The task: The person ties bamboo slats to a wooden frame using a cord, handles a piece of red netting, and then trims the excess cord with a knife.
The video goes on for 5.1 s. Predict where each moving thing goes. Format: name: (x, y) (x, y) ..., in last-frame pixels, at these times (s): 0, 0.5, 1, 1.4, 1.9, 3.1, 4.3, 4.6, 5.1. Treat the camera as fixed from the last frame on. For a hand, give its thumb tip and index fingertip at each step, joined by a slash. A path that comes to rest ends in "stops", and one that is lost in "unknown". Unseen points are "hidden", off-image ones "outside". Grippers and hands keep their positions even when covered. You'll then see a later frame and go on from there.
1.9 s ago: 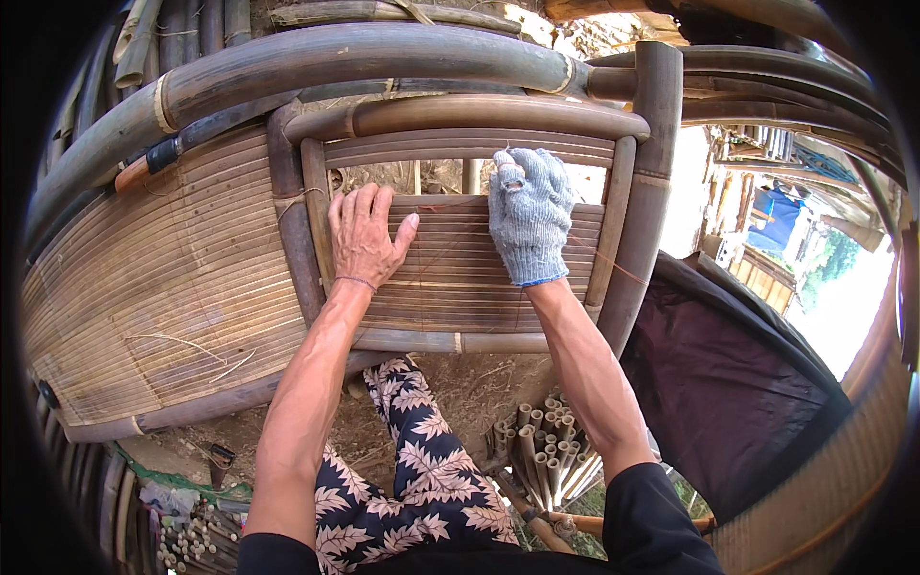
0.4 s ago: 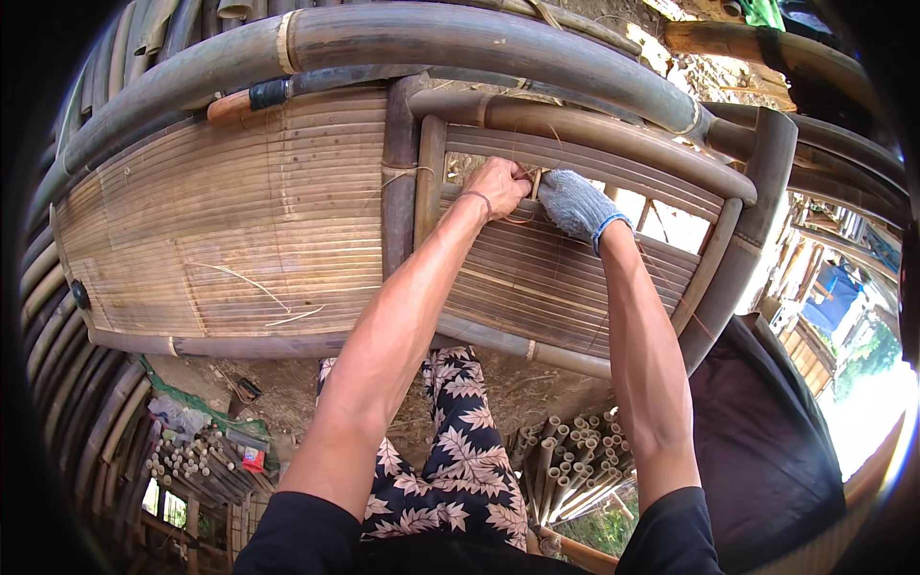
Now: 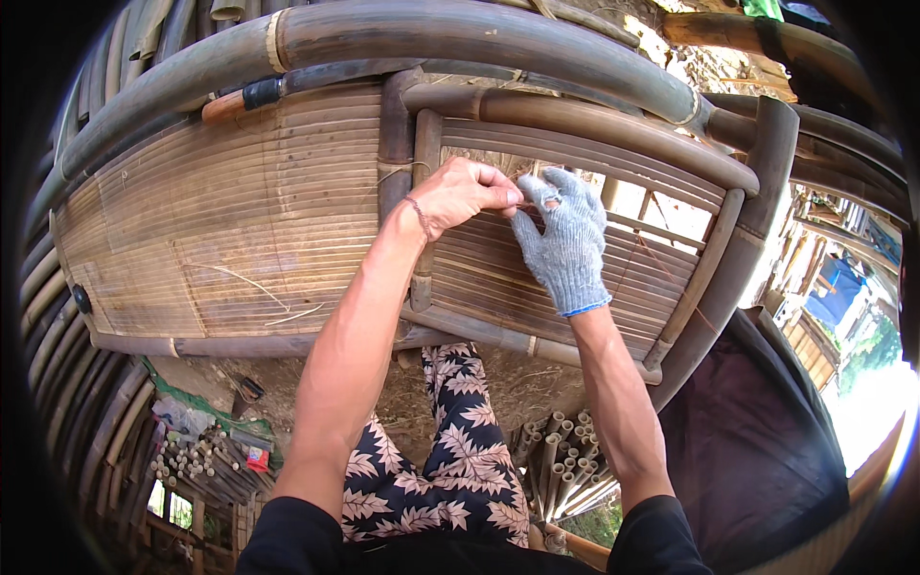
thin orange cord: (517, 206) (543, 272) (535, 207) (541, 205) (573, 207) (523, 206) stops
thin orange cord: (668, 276) (668, 276) (668, 276) (668, 276) (668, 276) (668, 276) (653, 234) (648, 308) (622, 230)
left hand: (518, 198)/(516, 202) (510, 170)/(512, 160) (526, 197)/(520, 196) (533, 193)/(531, 182) (535, 199)/(534, 194) (639, 272)/(675, 243) (632, 228)/(621, 227) (622, 204)/(607, 203) (612, 223)/(603, 219)
right hand: (520, 209)/(532, 185) (560, 525)/(566, 525) (560, 314)/(592, 292) (540, 214)/(552, 227) (733, 167)/(664, 173) (674, 299)/(691, 278) (635, 244)/(645, 225) (652, 453)/(651, 460) (680, 401)/(698, 380)

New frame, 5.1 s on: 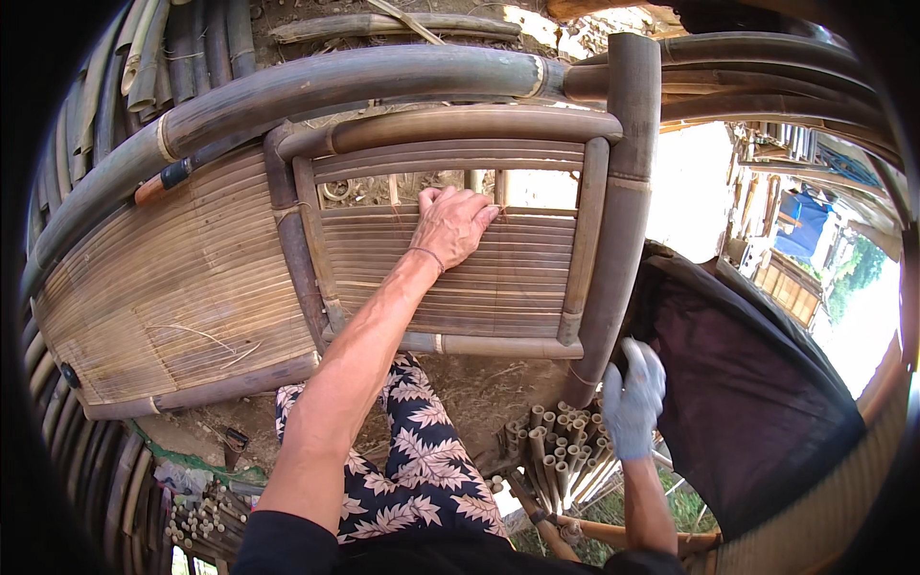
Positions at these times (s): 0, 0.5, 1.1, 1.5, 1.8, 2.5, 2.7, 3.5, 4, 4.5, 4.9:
thin orange cord: (503, 214) (508, 215) (509, 218) (511, 213) (492, 223) (509, 218) (514, 218) (527, 218) (514, 215) (532, 209) (517, 263)
left hand: (494, 210)/(488, 209) (487, 228)/(488, 212) (497, 248)/(493, 196) (503, 254)/(497, 201) (511, 259)/(497, 199) (513, 264)/(490, 200) (503, 252)/(493, 198) (512, 264)/(504, 199) (506, 251)/(500, 195) (525, 239)/(492, 200) (525, 241)/(484, 209)
right hand: (615, 370)/(628, 344) (482, 227)/(527, 227) (503, 226)/(520, 235) (515, 274)/(513, 243) (660, 158)/(616, 192) (549, 284)/(584, 269) (500, 231)/(526, 232) (553, 224)/(548, 243) (510, 223)/(511, 245) (597, 207)/(580, 212) (499, 342)/(504, 307)

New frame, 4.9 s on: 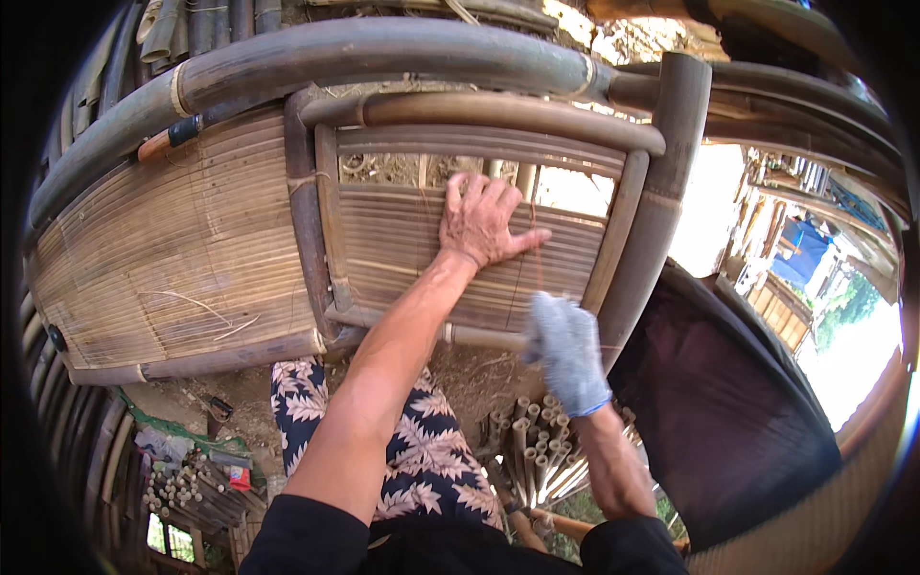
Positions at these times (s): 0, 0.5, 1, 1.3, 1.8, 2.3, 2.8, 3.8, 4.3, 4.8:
thin orange cord: (539, 262) (577, 231) (581, 228) (588, 229) (612, 238) (517, 288) (490, 285) (534, 174) (520, 202) (547, 286)
thin bamboo slat: (480, 152) (480, 152) (475, 188) stops
left hand: (548, 240)/(509, 202) (512, 215)/(481, 166) (498, 195)/(474, 183) (481, 189)/(463, 178) (500, 170)/(518, 162) (482, 189)/(495, 183) (490, 182)/(503, 178) (528, 176)/(527, 170) (512, 196)/(504, 192) (527, 178)/(521, 178)
right hand: (513, 341)/(521, 305) (632, 278)/(634, 261) (633, 266)/(633, 254) (653, 272)/(655, 254) (722, 302)/(720, 296) (598, 433)/(599, 441) (537, 489)/(543, 466) (542, 181)/(543, 182) (647, 245)/(680, 215) (566, 437)/(564, 438)

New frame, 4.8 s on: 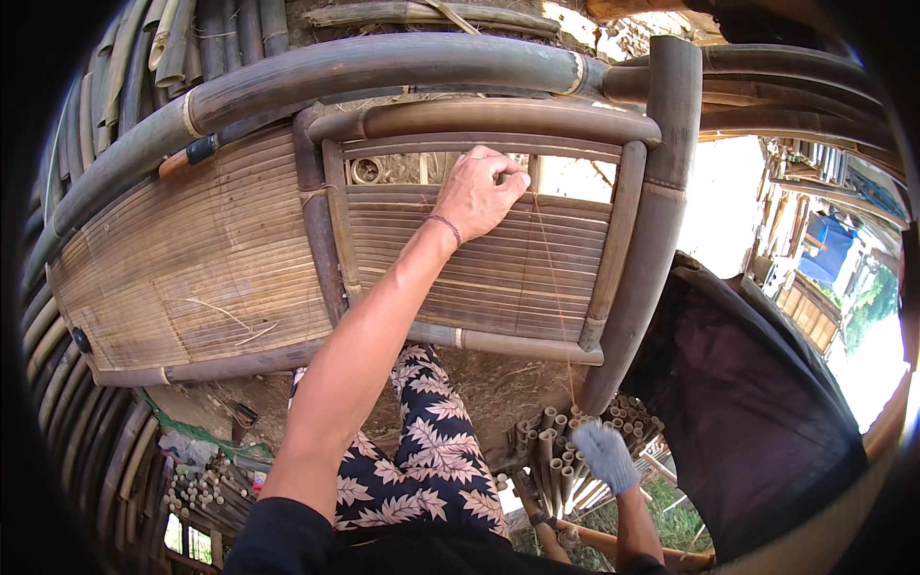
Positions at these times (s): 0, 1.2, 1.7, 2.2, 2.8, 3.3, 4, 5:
large knife with wooden handle: (254, 125) (254, 125) (254, 125) (254, 125) (254, 125) (254, 125) (366, 260) (512, 190)
thin orange cord: (424, 200) (424, 200) (424, 200) (432, 216) (441, 232) (394, 200) (394, 200) (409, 213)
thin orange cord: (555, 287) (516, 199) (513, 215) (636, 251) (438, 217) stops
left hand: (524, 179)/(520, 180) (527, 204)/(529, 196) (532, 208)/(532, 203) (478, 199)/(459, 178) (421, 244)/(420, 246) (246, 160)/(229, 138) (390, 346)/(370, 316) (417, 223)/(411, 221)
right hand: (579, 442)/(578, 443) (549, 243)/(556, 242) (535, 309)/(530, 288) (756, 331)/(750, 327) (451, 241)/(470, 244) (419, 289)/(439, 258) (365, 279)/(366, 286) (529, 195)/(565, 184)

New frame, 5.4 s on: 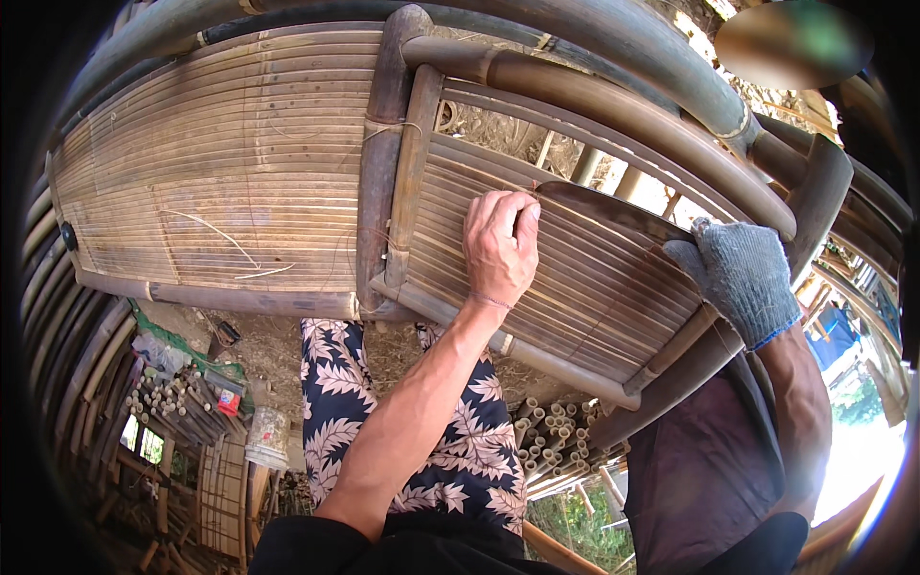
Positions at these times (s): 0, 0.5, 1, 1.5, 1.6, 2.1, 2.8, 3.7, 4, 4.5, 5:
large knife with wooden handle: (661, 229) (682, 222) (663, 233) (740, 240) (805, 273) (740, 401) (688, 414) (627, 341) (623, 340) (605, 326) (384, 147)
thin orange cord: (532, 194) (536, 196) (532, 199) (550, 207) stops
thin orange cord: (654, 263) (654, 263) (654, 263) (654, 263) (654, 263) (654, 263) (727, 314) (714, 303) (709, 299) (708, 293) hidden
left hand: (535, 205)/(528, 200) (541, 208)/(532, 207) (541, 207)/(529, 207) (545, 242)/(523, 250) (581, 258)/(568, 250) (640, 244)/(633, 242) (615, 238)/(604, 225) (625, 237)/(621, 226) (636, 236)/(618, 230) (655, 259)/(632, 268) (301, 315)/(295, 323)
right hand: (676, 248)/(710, 252) (693, 247)/(726, 251) (675, 246)/(711, 254) (761, 271)/(779, 276) (798, 306)/(807, 321) (715, 413)/(703, 426) (658, 423)/(648, 435) (608, 354)/(607, 364) (606, 351)/(607, 360) (603, 344)/(607, 347) (421, 225)/(440, 150)

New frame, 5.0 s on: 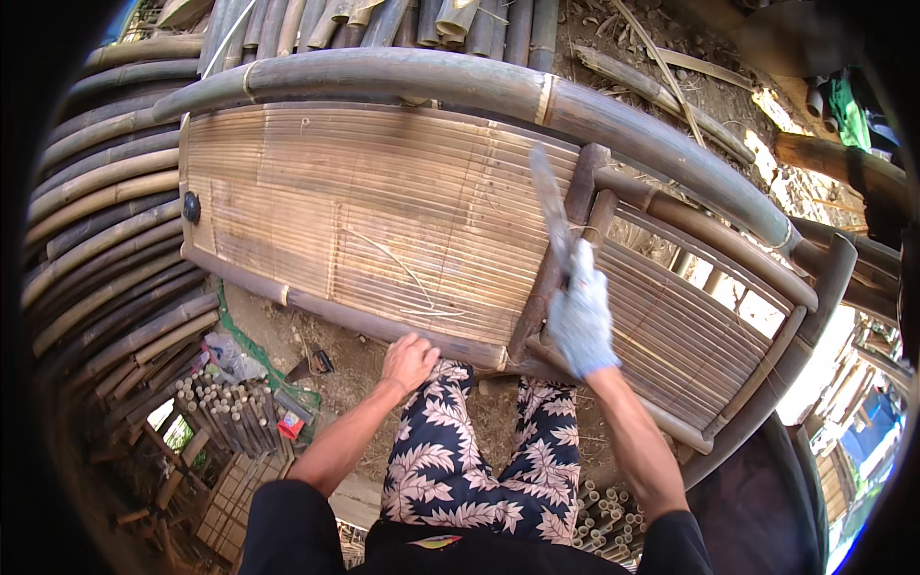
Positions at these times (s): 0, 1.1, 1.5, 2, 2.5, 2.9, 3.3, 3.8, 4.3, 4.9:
large knife with wooden handle: (561, 237) (546, 153) stops
thin orange cord: (651, 290) (651, 290) (760, 431) (749, 361) (710, 318) (648, 270) (661, 271) (652, 344) (673, 361) (697, 307)
left hand: (439, 349)/(428, 355) (633, 276)/(650, 240) (653, 297)/(652, 249) (681, 275)/(685, 275) (640, 247)/(646, 239) (644, 256)/(648, 253) (647, 267)/(637, 265) (653, 260)/(642, 252) (655, 465)/(641, 466) (650, 268)/(643, 277)
right hand: (570, 293)/(592, 246) (584, 359)/(592, 372) (763, 469)/(765, 460) (796, 463)/(796, 456) (795, 360)/(799, 359) (666, 265)/(666, 266) (677, 294)/(691, 266) (598, 463)/(601, 460) (673, 380)/(649, 380) (791, 321)/(775, 313)

